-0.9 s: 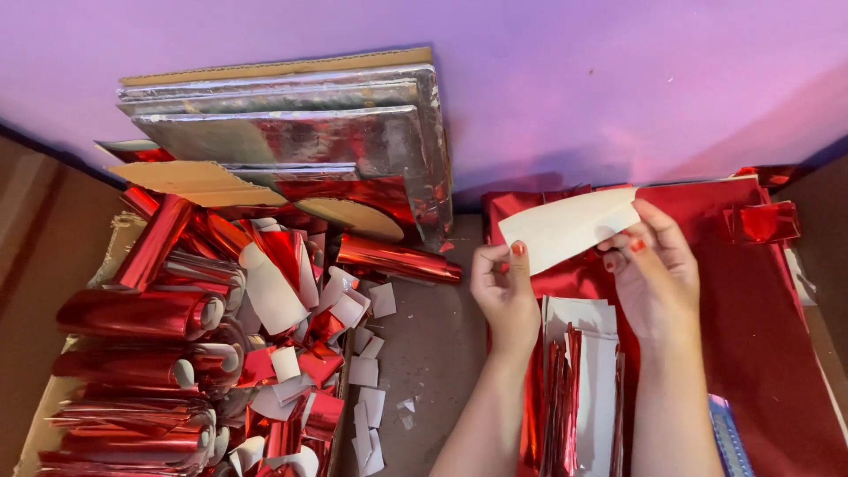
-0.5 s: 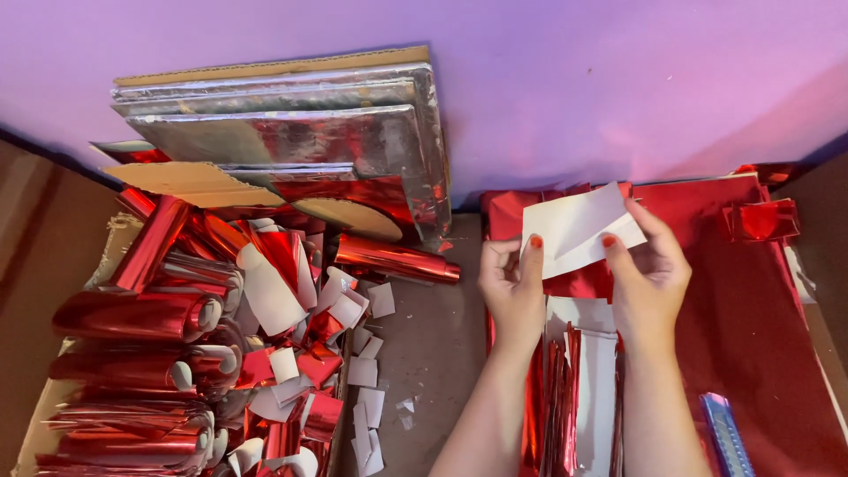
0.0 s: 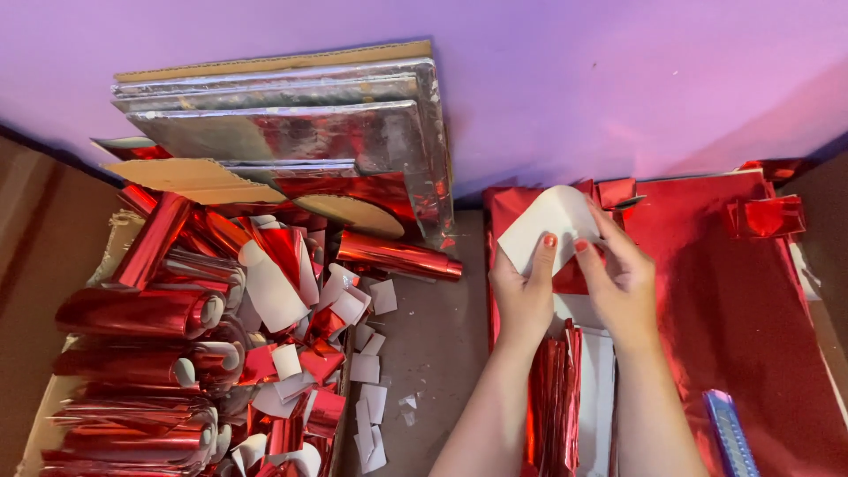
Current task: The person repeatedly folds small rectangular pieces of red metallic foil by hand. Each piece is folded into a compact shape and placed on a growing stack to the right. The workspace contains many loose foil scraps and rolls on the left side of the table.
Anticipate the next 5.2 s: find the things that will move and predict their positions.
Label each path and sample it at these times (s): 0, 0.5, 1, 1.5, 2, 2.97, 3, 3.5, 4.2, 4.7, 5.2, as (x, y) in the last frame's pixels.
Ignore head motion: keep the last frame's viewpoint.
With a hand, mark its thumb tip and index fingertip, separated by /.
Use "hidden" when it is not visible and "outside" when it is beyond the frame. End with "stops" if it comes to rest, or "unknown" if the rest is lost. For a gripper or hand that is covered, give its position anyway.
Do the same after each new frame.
red foil piece with white backing: (550, 225) (530, 235) (546, 235) (577, 243) (585, 238) (592, 243) (594, 243) (589, 242) (577, 238) (569, 233) (555, 230)
left hand: (551, 234)/(541, 232) (557, 240)/(526, 224) (569, 251)/(537, 223) (574, 244)/(561, 225) (558, 242)/(555, 229) (551, 251)/(557, 223) (551, 251)/(560, 222) (561, 248)/(555, 229) (544, 248)/(543, 228) (538, 241)/(533, 224) (525, 235)/(519, 224)
right hand: (579, 240)/(587, 207) (587, 243)/(574, 243) (583, 239)/(581, 213) (600, 229)/(598, 218) (601, 225)/(594, 243) (607, 244)/(602, 232) (604, 246)/(601, 229) (602, 241)/(612, 259) (600, 229)/(595, 234) (586, 242)/(586, 252) (577, 244)/(573, 268)

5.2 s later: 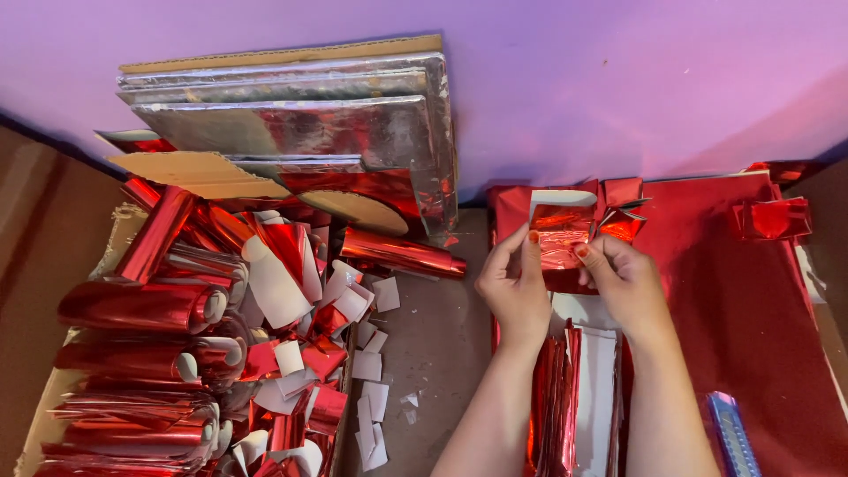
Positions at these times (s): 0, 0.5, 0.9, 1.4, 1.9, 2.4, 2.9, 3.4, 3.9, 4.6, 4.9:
red foil piece with white backing: (560, 231) (601, 246) (597, 246) (579, 256) (560, 228) (582, 220) (583, 221) (593, 227) (596, 232) (573, 258) (590, 242)
left hand: (531, 236)/(525, 224) (569, 251)/(570, 233) (566, 247)/(563, 232) (545, 233)/(546, 220) (546, 238)/(541, 223) (564, 240)/(553, 226) (561, 240)/(552, 226) (573, 246)/(562, 233) (572, 250)/(567, 233) (556, 252)/(562, 240) (557, 239)/(557, 223)
right hand: (581, 246)/(578, 270) (638, 225)/(630, 255) (645, 229)/(622, 239) (608, 261)/(596, 242) (587, 244)/(591, 222) (582, 247)/(587, 231) (584, 254)/(586, 236) (594, 241)/(597, 252) (629, 225)/(616, 243) (593, 255)/(589, 244) (617, 240)/(605, 237)

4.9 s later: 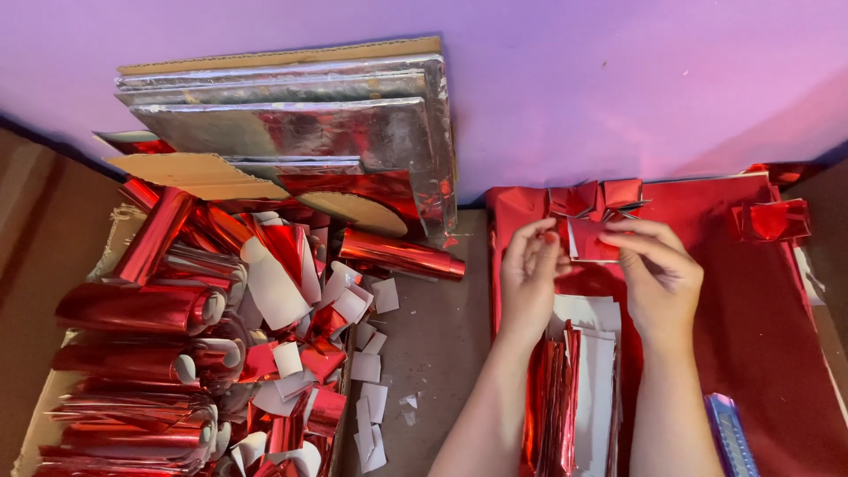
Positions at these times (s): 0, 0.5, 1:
red foil piece with white backing: (590, 242) (562, 251) (561, 254)
right hand: (616, 240)/(605, 237) (574, 271)/(567, 255) (574, 271)/(560, 263)

